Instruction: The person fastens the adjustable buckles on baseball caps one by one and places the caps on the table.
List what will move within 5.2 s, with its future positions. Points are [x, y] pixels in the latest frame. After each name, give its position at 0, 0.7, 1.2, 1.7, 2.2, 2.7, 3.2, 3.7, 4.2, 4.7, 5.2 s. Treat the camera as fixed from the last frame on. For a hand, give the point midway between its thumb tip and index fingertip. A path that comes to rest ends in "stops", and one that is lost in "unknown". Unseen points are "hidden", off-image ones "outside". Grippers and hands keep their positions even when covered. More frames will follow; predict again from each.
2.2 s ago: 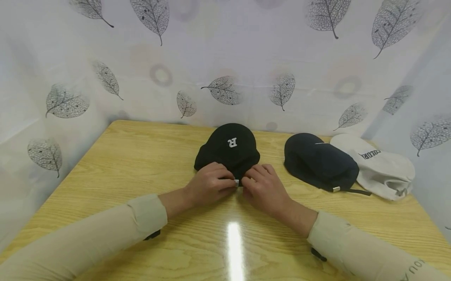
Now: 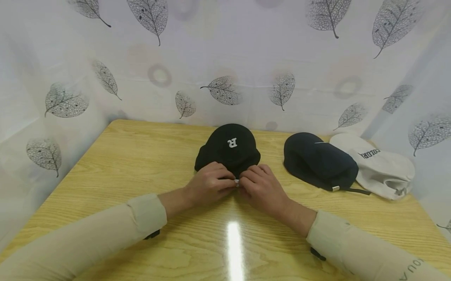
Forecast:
left hand: [236, 187] [236, 187] [236, 186] [235, 184] [235, 185] [236, 187] [235, 186] [235, 183] [234, 180] [236, 178] [228, 176]

